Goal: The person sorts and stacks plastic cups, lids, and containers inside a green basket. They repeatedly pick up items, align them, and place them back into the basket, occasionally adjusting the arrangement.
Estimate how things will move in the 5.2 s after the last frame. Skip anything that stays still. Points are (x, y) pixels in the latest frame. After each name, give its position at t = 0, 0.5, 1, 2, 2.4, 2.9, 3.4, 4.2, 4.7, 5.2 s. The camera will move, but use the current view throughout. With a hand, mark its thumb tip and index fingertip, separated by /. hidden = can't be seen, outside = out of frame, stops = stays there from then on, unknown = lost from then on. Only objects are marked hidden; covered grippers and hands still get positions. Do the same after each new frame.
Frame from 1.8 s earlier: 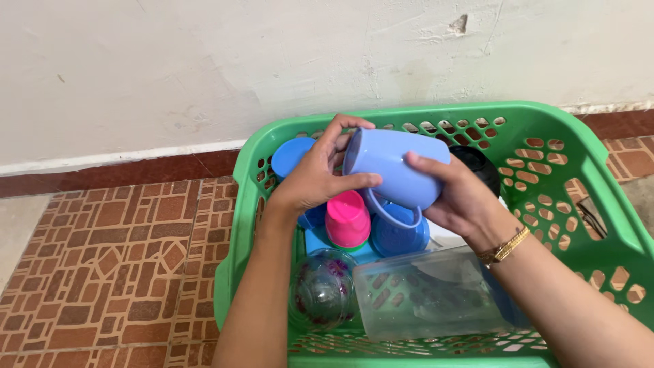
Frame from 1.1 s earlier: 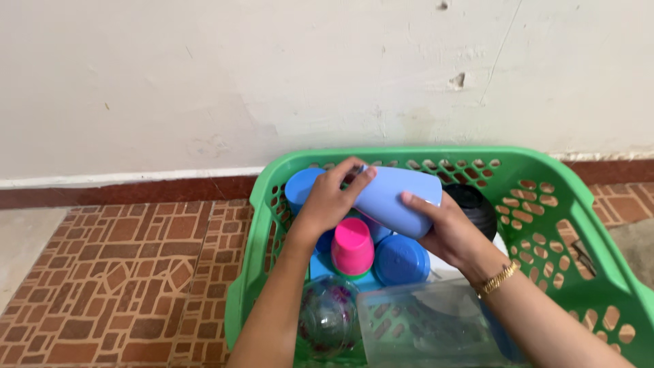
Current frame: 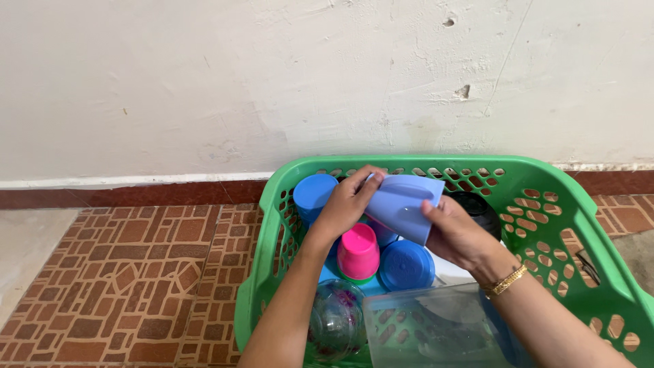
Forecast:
lavender plastic mug: (405, 206) (385, 210) (391, 215) (408, 214) (407, 207) (417, 208) (413, 211) (383, 205) (368, 267) (361, 255)
light blue plastic cup: (383, 233) (383, 233) (383, 233) (383, 233) (383, 233) (383, 233) (383, 233) (383, 233) (383, 233) (395, 213)
left hand: (381, 175)/(387, 177) (385, 175)/(384, 174) (393, 179)/(393, 176) (391, 187)/(391, 180) (383, 177)/(389, 180) (395, 184)/(395, 174) (400, 189)/(383, 180) (388, 221)/(371, 178) (401, 246)/(376, 198) (404, 231)/(391, 194)
right hand: (424, 202)/(396, 190) (410, 212)/(397, 195) (418, 212)/(409, 194) (434, 186)/(414, 189) (433, 185)/(402, 192) (413, 208)/(406, 193) (419, 197)/(408, 192) (452, 183)/(431, 188) (452, 192)/(444, 192) (444, 191)/(434, 191)

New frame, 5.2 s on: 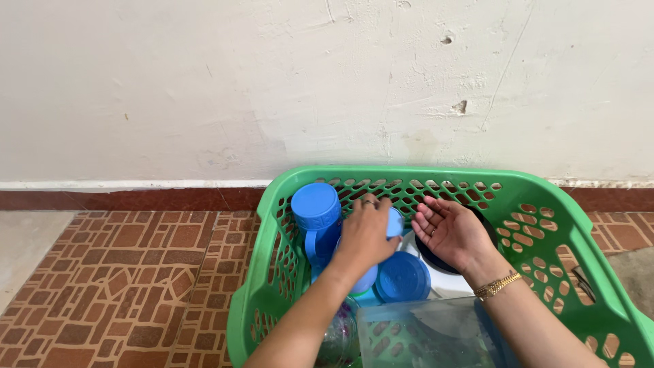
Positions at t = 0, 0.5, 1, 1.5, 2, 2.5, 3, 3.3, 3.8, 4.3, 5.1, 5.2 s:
light blue plastic cup: (391, 222) (359, 193) (357, 189) (377, 200) (374, 192) (398, 216) (396, 217) (397, 219) (398, 217) (402, 217) (392, 280) (392, 280)
light blue plastic cup: hidden (375, 214) (373, 208) (377, 224) (382, 241) stops
left hand: (399, 240)/(387, 203) (372, 190)/(347, 172) (368, 186)/(344, 169) (389, 208)/(371, 180) (371, 183)/(355, 171) (395, 204)/(390, 190) (391, 205)/(389, 200) (390, 203)/(390, 206) (393, 202)/(390, 201) (408, 233)/(400, 192) (403, 273)/(406, 229) (398, 237)/(401, 203)
right hand: (439, 201)/(429, 201) (462, 184)/(414, 186) (425, 201)/(402, 207) (413, 216)/(393, 221) (410, 199)/(398, 203) (420, 197)/(398, 205) (401, 208)/(393, 224) (394, 220)/(389, 226) (395, 214)/(388, 218) (429, 192)/(415, 202) (454, 201)/(448, 200) (451, 200)/(443, 200)

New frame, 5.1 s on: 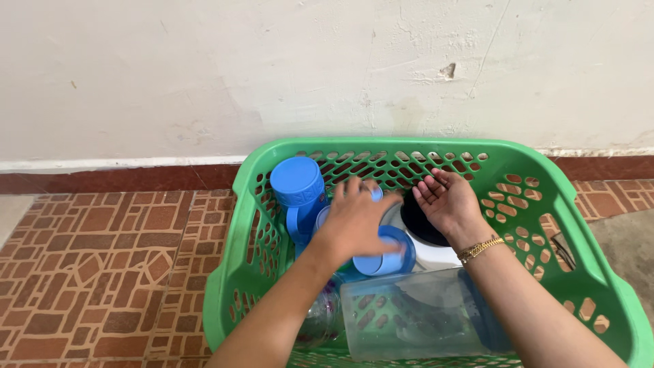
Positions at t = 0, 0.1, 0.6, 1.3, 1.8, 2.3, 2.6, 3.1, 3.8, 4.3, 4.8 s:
light blue plastic cup: (377, 258) (377, 258) (377, 258) (377, 258) (377, 258) (377, 258) (377, 258) (377, 258) (377, 258) (399, 255) (388, 179)
light blue plastic cup: (373, 195) (373, 195) (368, 182) (379, 173) (357, 164) (351, 147) (350, 156) (373, 206) (367, 207) (372, 210) (372, 210)
light blue plastic cup: hidden hidden (383, 206) (367, 210) (365, 205) (361, 204) (409, 176) (418, 171) (426, 172) (424, 173) (435, 170)
light blue plastic cup: hidden hidden hidden hidden hidden hidden (434, 194) (441, 193) (447, 195) (443, 196) (448, 194)
left hand: (391, 248)/(393, 203) (385, 212)/(388, 176) (368, 189)/(361, 157) (380, 178)/(366, 147) (358, 171)/(342, 141) (347, 143)/(321, 126) (349, 158)/(333, 130) (378, 203)/(373, 192) (367, 209)/(362, 208) (391, 271)/(393, 233) (388, 187)/(373, 155)
right hand: (442, 173)/(436, 173) (440, 173)/(431, 173) (427, 172)/(420, 173) (402, 167)/(401, 176) (383, 204)/(384, 195) (366, 205)/(372, 182) (438, 169)/(436, 159) (454, 168)/(454, 163) (460, 167)/(458, 165) (459, 167)/(451, 168) (467, 166)/(459, 168)

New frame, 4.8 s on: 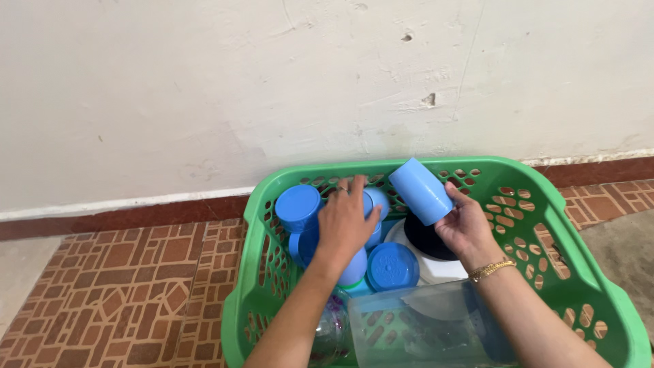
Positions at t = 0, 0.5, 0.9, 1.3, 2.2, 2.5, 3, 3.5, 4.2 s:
light blue plastic cup: (372, 203) (376, 205) (382, 223) (382, 223) hidden hidden hidden hidden hidden
light blue plastic cup: (419, 190) (418, 190) (411, 191) (387, 203) (320, 165) (349, 169) (347, 176) (342, 171) (346, 161)
light blue plastic cup: (437, 211) (432, 211) (427, 211) (415, 204) (380, 202) (385, 223) (377, 232) (383, 220) (378, 221)
left hand: (378, 208)/(363, 181) (379, 214)/(369, 198) (369, 199)/(357, 197) (374, 194)/(359, 190) (294, 176)/(335, 177) (323, 179)/(337, 172) (338, 184)/(334, 183) (342, 183)/(343, 189) (361, 183)/(331, 164)
right hand: (451, 184)/(444, 186) (445, 183)/(441, 185) (439, 185)/(433, 184) (409, 197)/(408, 176) (377, 235)/(377, 225) (387, 209)/(376, 227) (374, 230)/(365, 230) (392, 209)/(375, 209) (397, 206)/(382, 214)

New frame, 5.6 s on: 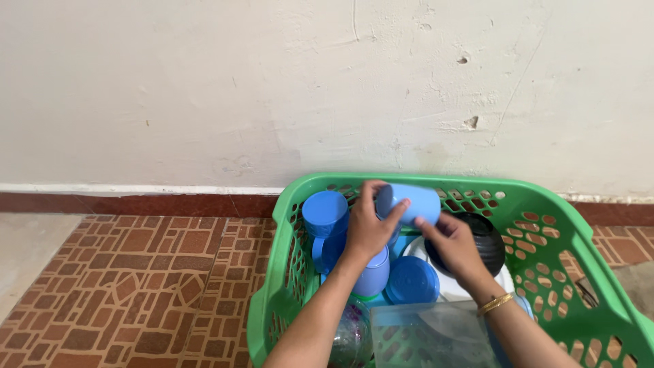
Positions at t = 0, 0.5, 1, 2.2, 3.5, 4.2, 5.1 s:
light blue plastic cup: (409, 204) (432, 227) (434, 225) (421, 229) (439, 219) (449, 214) (419, 179)
left hand: (406, 202)/(384, 187) (426, 228)/(421, 202) (429, 233)/(424, 197) (410, 213)/(402, 218) (409, 210)/(399, 204) (413, 215)/(403, 208) (398, 190)/(380, 163)
right hand: (421, 222)/(416, 219) (452, 203)/(426, 215) (451, 204)/(429, 210) (417, 223)/(409, 230) (439, 207)/(426, 212) (434, 213)/(422, 213) (470, 199)/(457, 200)

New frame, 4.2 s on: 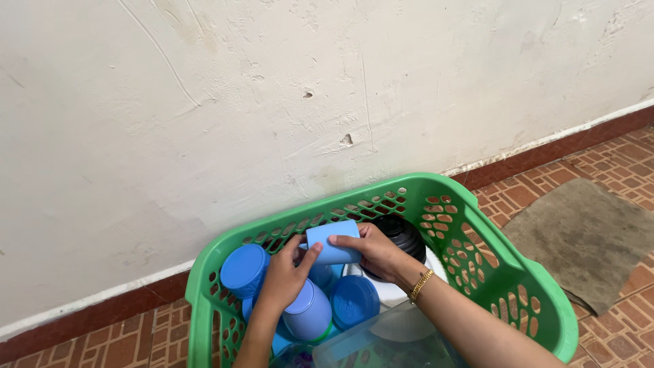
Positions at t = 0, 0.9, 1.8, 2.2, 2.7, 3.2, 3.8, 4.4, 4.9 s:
light blue plastic cup: (333, 243) (289, 226) (309, 262) (304, 261) (286, 267) stops
round blue lid: (355, 302) (355, 302) (355, 302) (350, 299) (325, 226) (318, 257) (322, 260) (353, 299) (351, 292)
blue lidded jug with handle: (248, 278) (248, 278) (248, 278) (248, 278) (248, 278) (248, 278) (248, 278) (253, 277) (238, 254)
left hand: (321, 245)/(313, 240) (295, 230)/(270, 211) (324, 258)/(312, 242) (322, 259)/(310, 244) (327, 241)/(296, 217) (323, 243)/(307, 222) (301, 231)/(305, 240) (287, 270)/(250, 243) (257, 243)/(217, 221)
right hand: (335, 238)/(329, 240) (369, 208)/(360, 212) (357, 253)/(359, 249) (365, 307)/(351, 270) (340, 229)/(344, 233) (339, 229)/(312, 243) (331, 250)/(330, 243) (352, 282)/(345, 255) (336, 234)/(328, 242)

